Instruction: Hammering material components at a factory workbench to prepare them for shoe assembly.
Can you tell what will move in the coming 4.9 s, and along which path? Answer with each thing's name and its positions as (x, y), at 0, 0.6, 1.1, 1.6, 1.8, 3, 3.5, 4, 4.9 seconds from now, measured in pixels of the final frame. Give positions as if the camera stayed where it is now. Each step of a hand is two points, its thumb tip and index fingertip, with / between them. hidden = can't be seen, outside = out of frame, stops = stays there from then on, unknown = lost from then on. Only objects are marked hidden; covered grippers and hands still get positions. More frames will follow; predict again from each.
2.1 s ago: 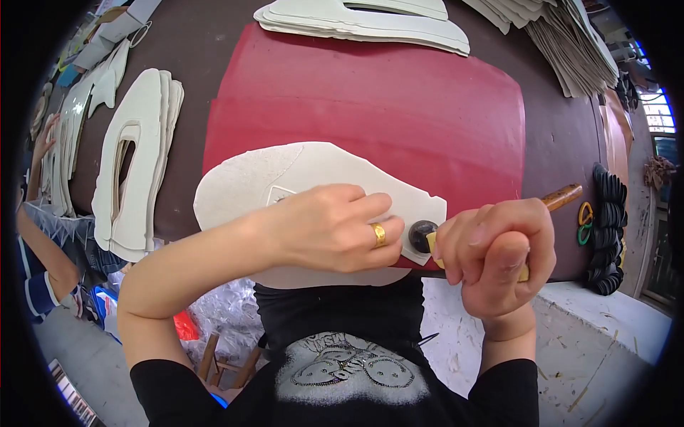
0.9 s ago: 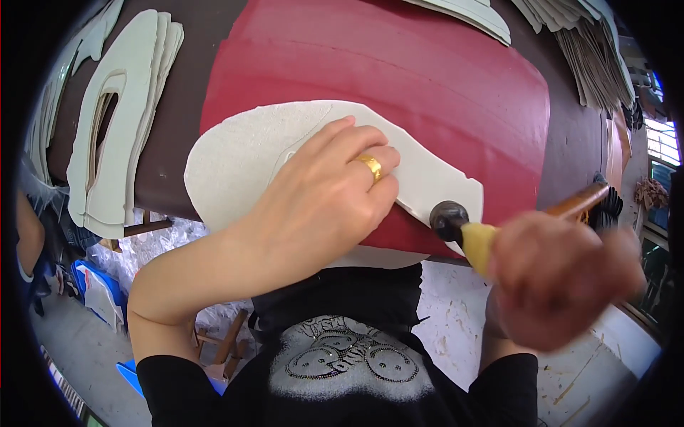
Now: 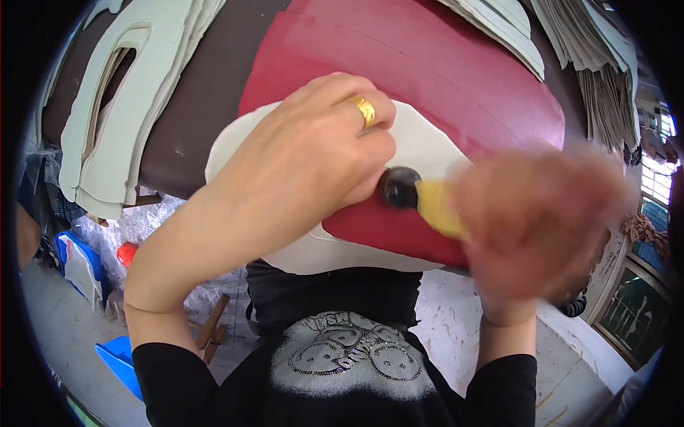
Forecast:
hammer with yellow-taped wooden handle: (449, 206) (395, 158) (468, 245) (446, 204) (436, 221) (380, 143) (305, 181) (492, 262) (497, 217)
white U-shaped shoe upper: (326, 171) (311, 162) (364, 172) (365, 165) (365, 161) (338, 159) (325, 158) (420, 224) (403, 215)
left hand: (356, 154)/(364, 151) (334, 158)/(331, 151) (371, 171)/(370, 173) (362, 164)/(362, 168) (343, 165)/(343, 169) (301, 164)/(300, 165) (288, 164)/(283, 169) (416, 174)/(412, 174) (390, 178)/(402, 180)
right hand: (607, 147)/(546, 164) (590, 223)/(524, 227) (609, 242)/(554, 250) (626, 214)/(571, 215) (602, 141)/(552, 143) (538, 122)/(482, 142) (502, 1)/(383, 34) (605, 281)/(576, 281) (618, 192)/(575, 179)

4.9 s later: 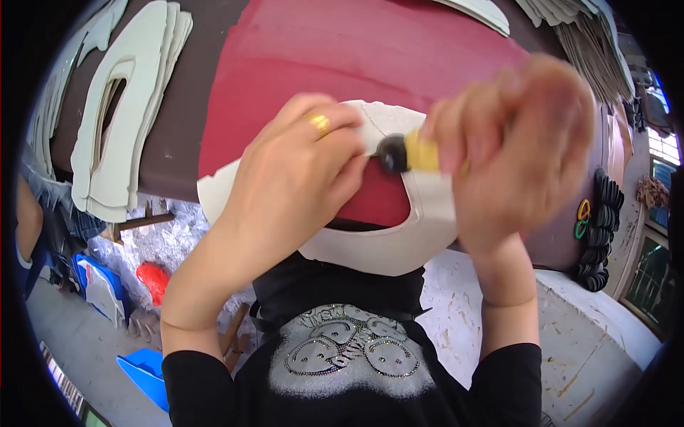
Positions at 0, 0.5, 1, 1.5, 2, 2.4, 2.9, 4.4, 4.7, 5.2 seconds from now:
hammer with yellow-taped wooden handle: (430, 153) (367, 176) (513, 127) (396, 161) (333, 198) (254, 165) (526, 185) (526, 210) (529, 204) (545, 227)
white U-shaped shoe upper: (369, 187) (347, 184) (367, 184) (373, 183) (363, 176) (352, 179) (359, 176) (120, 100) stops
white U-shaped shoe upper: (476, 11) (476, 11) (476, 11) (476, 11) (476, 11) (476, 11) (476, 11) outside outside (336, 129)
left hand: (352, 154)/(360, 152) (305, 177)/(309, 174) (306, 177)/(308, 172) (329, 170)/(330, 163) (279, 181)/(281, 176) (255, 196)/(249, 189) (244, 187)/(233, 174) outside outside (270, 86)/(263, 68)
right hand: (575, 90)/(513, 90) (569, 58)/(504, 67) (656, 152)/(626, 135) (585, 114)/(536, 100) (465, 43)/(381, 77) (388, 16)/(294, 81) unknown

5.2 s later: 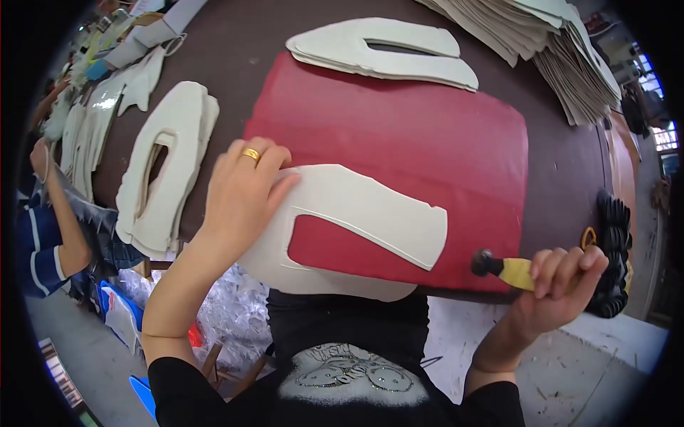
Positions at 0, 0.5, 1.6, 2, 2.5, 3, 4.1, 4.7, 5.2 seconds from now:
hammer with yellow-taped wooden handle: (519, 273) (449, 271) (428, 267) (362, 234) (319, 224) (309, 215) (365, 246) (338, 230) (376, 239)
white U-shaped shoe upper: (321, 219) (323, 224) (317, 219) (302, 220) (291, 222) (276, 220) (347, 234) (339, 228) (341, 229)
left hand: (287, 178)/(281, 164) (392, 259)/(390, 254) (365, 236)/(365, 237) (342, 224)/(343, 224) (313, 219)/(313, 218) (288, 213)/(285, 213) (340, 233)/(334, 236) (329, 235)/(329, 233) (329, 244)/(324, 241)
right hand: (606, 264)/(585, 264) (502, 240)/(476, 236) (487, 211)/(451, 235) (469, 187)/(421, 219) (386, 125)/(342, 162) (340, 125)/(309, 133) (449, 193)/(410, 200) (443, 191)/(388, 212) (521, 220)/(444, 267)

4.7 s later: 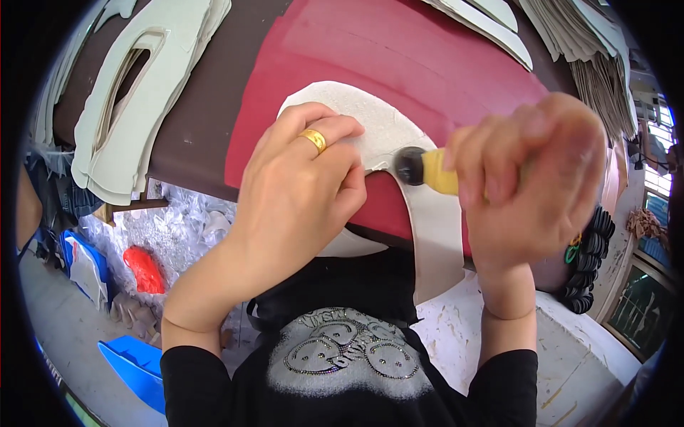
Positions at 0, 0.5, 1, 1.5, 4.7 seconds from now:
hammer with yellow-taped wooden handle: (445, 171) (489, 196) (486, 165) (430, 123) (449, 196)
white U-shaped shoe upper: (374, 160) (376, 162) (372, 163) (361, 159) (365, 194)
left hand: (359, 168)/(364, 166) (356, 180)/(355, 175) (354, 162)/(356, 160) (328, 163)/(330, 163) (339, 169)/(346, 168)
right hand: (612, 178)/(554, 174) (645, 231)/(621, 265) (580, 98)/(519, 88) (553, 104)/(487, 98) (607, 157)/(548, 129)

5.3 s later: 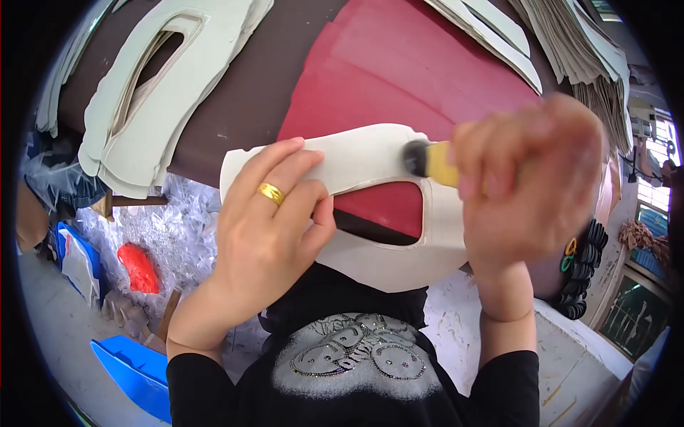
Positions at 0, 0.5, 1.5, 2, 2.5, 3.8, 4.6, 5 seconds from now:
hammer with yellow-taped wooden handle: (447, 163) (479, 194) (462, 216) (559, 235) (540, 234) (543, 239) (558, 240) (561, 258)
white U-shaped shoe upper: (369, 197) (411, 203) (397, 195) (411, 211) (156, 56) (171, 35) stops
white U-shaped shoe upper: (492, 29) (492, 29) (492, 29) (492, 29) (492, 29) (493, 14) (606, 167) (366, 165)
left hand: (315, 193)/(320, 188) (382, 184)/(393, 185) (300, 196)/(301, 194) (447, 185)/(448, 150) (141, 22)/(131, 4) outside (495, 17)/(485, 3) (435, 217)/(454, 200)
right hand: (571, 135)/(502, 117) (649, 230)/(638, 223) (509, 129)/(460, 141) (638, 253)/(624, 253) (595, 236)/(586, 230) (585, 242)/(577, 234) (599, 244)/(586, 231) (620, 276)/(594, 279)

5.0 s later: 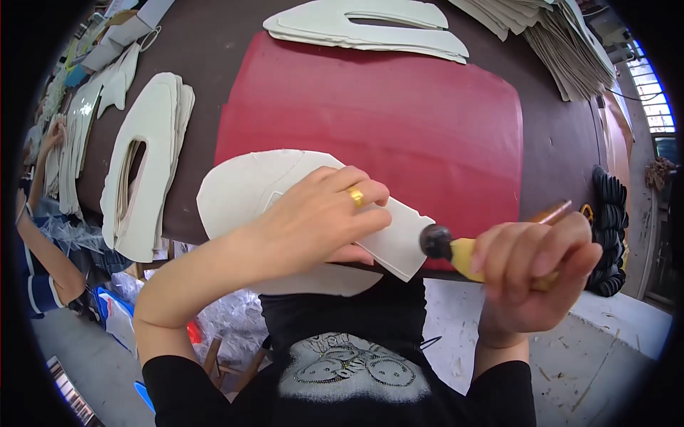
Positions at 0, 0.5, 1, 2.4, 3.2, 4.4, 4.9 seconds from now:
hammer with yellow-taped wooden handle: (476, 256) (416, 248) (412, 251) (289, 200) (264, 169) (286, 225) (312, 212)
white U-shaped shoe upper: (299, 213) (299, 206) (297, 206) (274, 210) (267, 215) (310, 206) (312, 204)
left hand: (365, 242)/(375, 222) (367, 245)/(377, 235) (374, 235)/(377, 231) (288, 197)/(282, 199) (265, 200)/(262, 200) (296, 218)/(292, 218) (287, 210)/(284, 211)
right hand: (598, 251)/(544, 271) (520, 240)/(468, 266) (467, 168)/(428, 216) (336, 113)/(278, 139) (265, 80)/(238, 81) (350, 133)/(305, 155) (341, 119)/(295, 114)

